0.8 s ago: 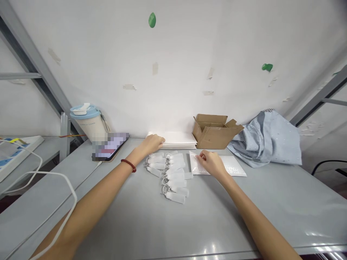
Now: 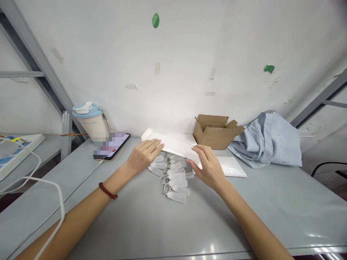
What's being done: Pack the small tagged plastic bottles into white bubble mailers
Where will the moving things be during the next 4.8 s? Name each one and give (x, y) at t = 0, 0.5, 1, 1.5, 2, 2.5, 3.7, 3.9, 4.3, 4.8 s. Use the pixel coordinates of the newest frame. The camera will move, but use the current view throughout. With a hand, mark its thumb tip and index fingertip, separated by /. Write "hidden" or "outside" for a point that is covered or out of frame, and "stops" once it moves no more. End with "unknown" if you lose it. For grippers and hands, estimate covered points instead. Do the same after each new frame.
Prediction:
white bubble mailer: (175, 147) (186, 165) (182, 166) (184, 165) (188, 174) (186, 172) (205, 158) stops
small tagged plastic bottle: hidden hidden hidden hidden hidden hidden (175, 177) (175, 176) (174, 174) (167, 155)
left hand: (157, 148)/(164, 147) (177, 179)/(187, 176) (175, 184)/(178, 181) (159, 158)/(161, 147) (168, 174)/(162, 178) (169, 169)/(162, 176) (166, 179)/(165, 182) (166, 179)/(163, 186) (165, 179)/(161, 184) (156, 159)/(153, 165)
right hand: (189, 160)/(190, 149) (186, 179)/(183, 150) (182, 185)/(182, 151) (183, 179)/(182, 152) (179, 188)/(172, 161) (183, 179)/(175, 164) (200, 159)/(195, 148) (200, 159)/(195, 148) (200, 158)/(195, 148) (198, 162)/(191, 150)

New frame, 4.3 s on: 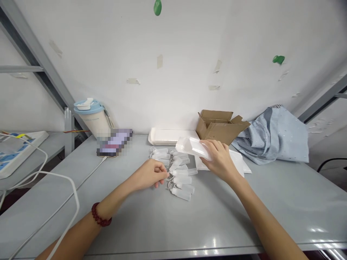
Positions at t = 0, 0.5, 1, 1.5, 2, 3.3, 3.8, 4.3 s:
white bubble mailer: (210, 153) (207, 154) (199, 162) (209, 155) (212, 154) (211, 155) (208, 155) (201, 161)
small tagged plastic bottle: (178, 170) (172, 151) (172, 162) hidden hidden hidden hidden hidden
small tagged plastic bottle: (183, 180) (183, 180) (183, 180) (183, 180) (183, 180) (178, 170) (170, 153) (172, 160)
small tagged plastic bottle: (186, 188) (186, 188) (186, 188) (186, 188) (186, 188) (169, 182) (138, 197) (138, 197)
left hand: (170, 175)/(166, 180) (161, 155)/(158, 161) (169, 162)/(171, 166) (166, 161)/(165, 164) (168, 182)/(169, 183) (168, 164)/(165, 170) (160, 149)/(158, 155) (169, 159)/(168, 160)
right hand: (205, 154)/(200, 144) (202, 158)/(196, 146) (194, 166)/(186, 154) (205, 157)/(198, 145) (207, 154)/(201, 143) (206, 157)/(198, 146) (204, 159)/(196, 147) (197, 164)/(188, 151)

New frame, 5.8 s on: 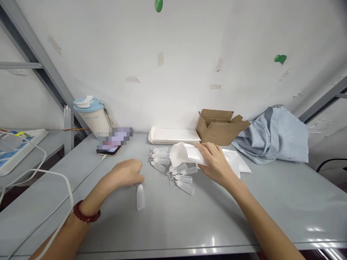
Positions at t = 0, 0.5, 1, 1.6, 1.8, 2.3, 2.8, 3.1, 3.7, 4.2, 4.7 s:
white bubble mailer: (205, 157) (204, 158) (199, 160) (195, 169) (195, 170) (197, 163) (195, 164) (201, 162) (199, 156) (223, 154) (220, 157)
small tagged plastic bottle: (140, 197) (162, 175) (171, 155) hidden hidden hidden hidden hidden hidden hidden hidden
left hand: (139, 179)/(132, 180) (158, 155)/(153, 163) (161, 150)/(161, 155) (164, 169)/(167, 184) (168, 172)/(171, 186) (171, 165)/(165, 178) (166, 156)/(162, 169) (172, 168)/(179, 160) (167, 161)/(174, 161) (198, 148)/(197, 154) (204, 156)/(200, 153)
right hand: (204, 160)/(194, 147) (202, 161)/(192, 148) (195, 165)/(188, 151) (188, 172)/(179, 158) (188, 172)/(179, 158) (193, 166)/(185, 148) (192, 167)/(179, 154) (197, 163)/(183, 153) (194, 157)/(192, 151) (219, 142)/(219, 145) (220, 171)/(221, 160)

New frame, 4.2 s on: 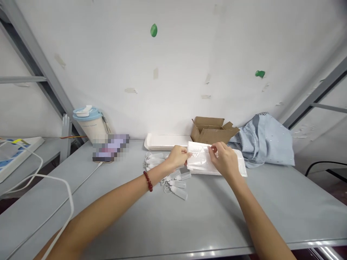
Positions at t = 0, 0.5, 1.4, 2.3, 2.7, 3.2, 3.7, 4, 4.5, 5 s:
white bubble mailer: (169, 141) (169, 141) (171, 140) (179, 151) (181, 165) (184, 165) (190, 173) (188, 176) (185, 174) (201, 159)
left hand: (192, 154)/(190, 159) (197, 162)/(194, 159) (169, 144)/(168, 147) (176, 163)/(177, 167) (178, 180)/(180, 184) (156, 156)/(156, 144) (164, 166)/(166, 154) (170, 173)/(170, 173) (167, 170)/(164, 174) (166, 167)/(167, 173)
right hand: (210, 148)/(211, 150) (213, 176)/(214, 166) (210, 168)/(211, 165) (186, 174)/(189, 151) (185, 183)/(181, 157) (187, 179)/(183, 156) (181, 186)/(176, 157) (181, 190)/(173, 161) (181, 183)/(170, 166) (196, 165)/(193, 150)

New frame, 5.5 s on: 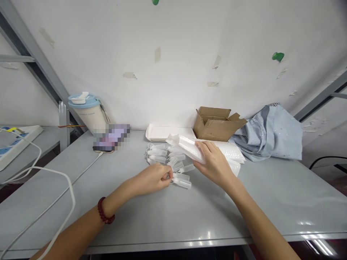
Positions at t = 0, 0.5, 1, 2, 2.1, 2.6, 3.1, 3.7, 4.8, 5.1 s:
white bubble mailer: (203, 153) (201, 157) (195, 167) (203, 153) (205, 153) (199, 159) (195, 167) (208, 154) (195, 162) (197, 159)
small tagged plastic bottle: (182, 183) (159, 146) (163, 158) hidden hidden hidden hidden hidden hidden hidden
small tagged plastic bottle: hidden hidden hidden (169, 172) (169, 172) (169, 172) (168, 172) (168, 171) (165, 155) (165, 151)
left hand: (171, 179)/(172, 183) (150, 147)/(147, 151) (164, 156)/(166, 157) (168, 164)/(165, 165) (166, 160)/(163, 159) (164, 153)/(162, 151) (168, 163)/(171, 163) (165, 175)/(163, 174) (162, 153)/(166, 152) (159, 149)/(157, 151)
right hand: (198, 159)/(193, 145) (195, 164)/(190, 147) (187, 174)/(179, 155) (197, 159)/(194, 141) (199, 159)/(194, 142) (194, 165)/(186, 149) (188, 173)/(177, 156) (200, 157)/(196, 141) (192, 169)/(181, 151) (195, 166)/(185, 148)

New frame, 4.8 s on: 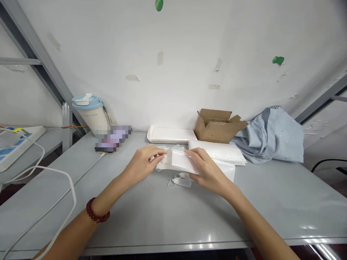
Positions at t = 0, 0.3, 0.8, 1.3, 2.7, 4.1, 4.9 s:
white bubble mailer: (197, 164) (199, 161) (197, 164) (198, 164) (202, 196) (241, 133) (218, 147)
left hand: (164, 155)/(168, 154) (161, 151)/(159, 152) (166, 153)/(168, 157) (170, 158)/(174, 155) (178, 165)/(181, 156) (197, 140)/(194, 144) (192, 141)/(189, 144)
right hand: (194, 171)/(183, 152) (196, 168)/(186, 150) (194, 170)/(183, 153) (194, 170)/(185, 152) (190, 159)/(186, 152) unknown

